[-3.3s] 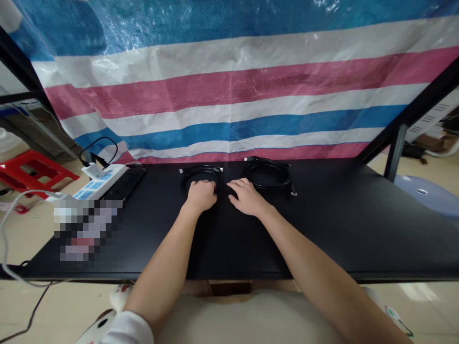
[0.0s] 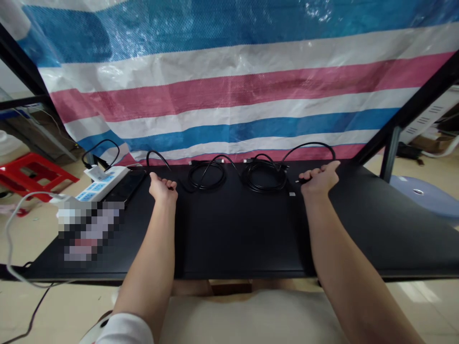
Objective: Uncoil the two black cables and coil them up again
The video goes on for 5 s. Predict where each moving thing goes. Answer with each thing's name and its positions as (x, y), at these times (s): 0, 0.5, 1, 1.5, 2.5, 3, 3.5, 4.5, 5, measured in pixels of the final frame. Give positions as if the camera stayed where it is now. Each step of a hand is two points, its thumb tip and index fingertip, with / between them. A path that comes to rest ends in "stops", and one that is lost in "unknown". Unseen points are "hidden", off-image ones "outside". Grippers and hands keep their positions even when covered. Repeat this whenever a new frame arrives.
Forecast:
black cable: (233, 164) (232, 160) (247, 159) (245, 162) (239, 183) (241, 181) (226, 183) (207, 167) (204, 175)
left hand: (149, 167)/(156, 181) (177, 156)/(182, 169) (185, 160)/(189, 170) (202, 169)/(203, 182) (227, 179)/(219, 169) (223, 177)/(224, 173) (225, 182)/(214, 186) (200, 179)/(190, 167) (213, 189)/(219, 182)
right hand: (330, 154)/(318, 166) (264, 165)/(269, 172) (268, 166)/(282, 168) (256, 169)/(270, 174) (248, 184)/(263, 189) (248, 170)/(256, 183) (231, 184)/(243, 192) (220, 172)/(221, 175) (220, 170)/(223, 169)

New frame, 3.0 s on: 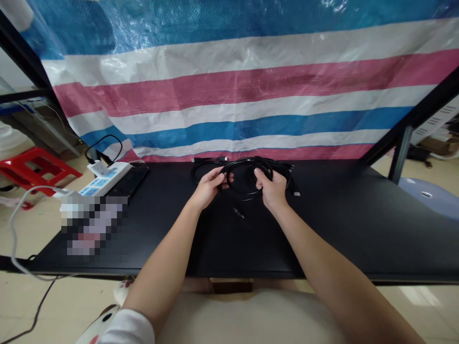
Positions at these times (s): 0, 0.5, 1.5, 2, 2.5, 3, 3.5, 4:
black cable: (245, 179) (230, 181) (210, 164) (206, 172) stops
black cable: hidden hidden (265, 175) (265, 175) (265, 175) (271, 174) (272, 166) (263, 166)
left hand: (227, 174)/(228, 170) (228, 180)/(217, 184) (203, 176)/(193, 164) (216, 187)/(222, 180) (216, 187)/(225, 184) (224, 182)/(221, 172) (232, 181)/(223, 165) (214, 169)/(213, 176)
right hand: (253, 168)/(261, 182) (235, 182)/(247, 190) (223, 169)/(224, 173) (224, 168)/(226, 166) (275, 168)/(273, 170) (285, 176)/(288, 176) (292, 163)/(292, 164) (301, 166)/(300, 171)

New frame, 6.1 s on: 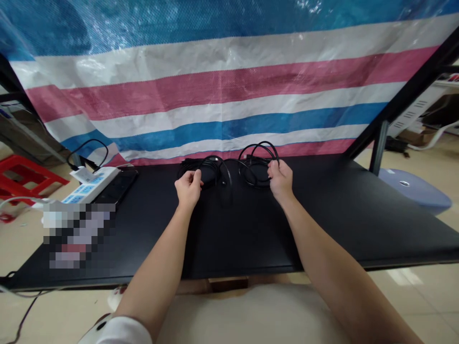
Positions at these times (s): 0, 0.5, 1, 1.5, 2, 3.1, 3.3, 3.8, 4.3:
black cable: (244, 165) (239, 163) (240, 165) (242, 182) (227, 183) (196, 167) (195, 171) (199, 172) (199, 172)
left hand: (198, 169)/(199, 179) (199, 168)/(198, 184) (208, 171)/(205, 185) (232, 181)/(228, 180) (225, 185)/(210, 192) (193, 177)/(193, 170) (206, 184)/(211, 181) (205, 184)/(212, 182) (208, 184)/(205, 173)
right hand: (270, 159)/(265, 169) (259, 168)/(262, 166) (253, 166)/(261, 175) (260, 179)/(261, 179) (237, 174)/(245, 185) unknown

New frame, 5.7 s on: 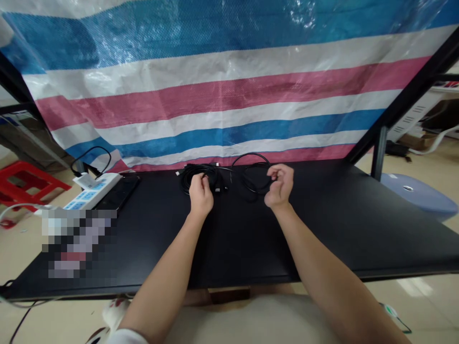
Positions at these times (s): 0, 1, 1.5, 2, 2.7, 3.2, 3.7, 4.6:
black cable: (247, 174) (245, 189) (241, 172) (246, 171) (242, 163) (241, 164) (243, 164) (237, 180)
left hand: (206, 175)/(209, 180) (194, 171)/(196, 181) unknown
right hand: (277, 179)/(271, 171) (269, 176)/(262, 170) (326, 163)/(313, 176) (325, 162)/(317, 171) (302, 154)/(292, 171) (263, 166)/(279, 173) (255, 168)/(268, 174) (260, 163)/(263, 186)

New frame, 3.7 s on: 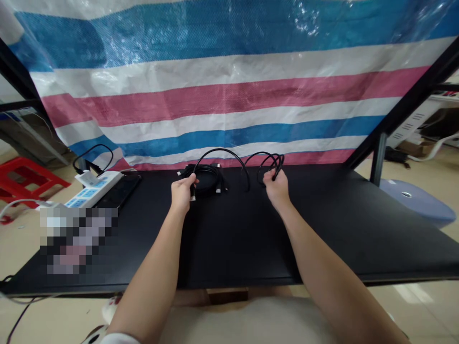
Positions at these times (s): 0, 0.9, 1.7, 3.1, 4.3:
black cable: (203, 180) (203, 180) hidden (229, 182) hidden
black cable: (245, 165) (239, 181) (211, 176) (230, 182) (254, 178)
left hand: (196, 173)/(197, 182) (236, 192)/(233, 193) (200, 169)/(194, 176) (207, 186)/(205, 181) (205, 187)/(206, 185)
right hand: (257, 170)/(269, 177) (262, 165)/(264, 188) (224, 180)/(226, 185) (228, 197)/(233, 196) (275, 169)/(276, 170)

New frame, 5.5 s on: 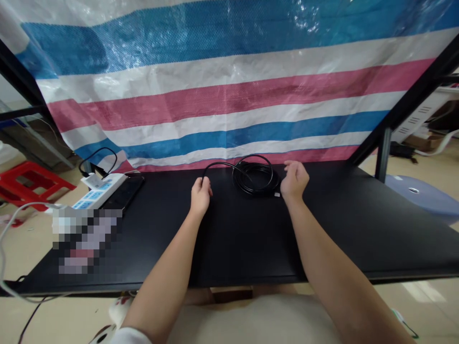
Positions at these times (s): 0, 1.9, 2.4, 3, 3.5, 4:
black cable: (247, 172) (221, 172) (230, 168) (241, 169) (232, 187) (215, 193)
left hand: (208, 174)/(208, 185) (168, 177)/(176, 178) (182, 173)/(186, 179) (202, 178)/(203, 187) (224, 184)/(219, 186) (198, 192)/(200, 191)
right hand: (291, 162)/(280, 164) (253, 183)/(261, 179) (252, 172)/(267, 177) (261, 162)/(262, 177) (242, 175)/(251, 184) (223, 195)/(225, 176)

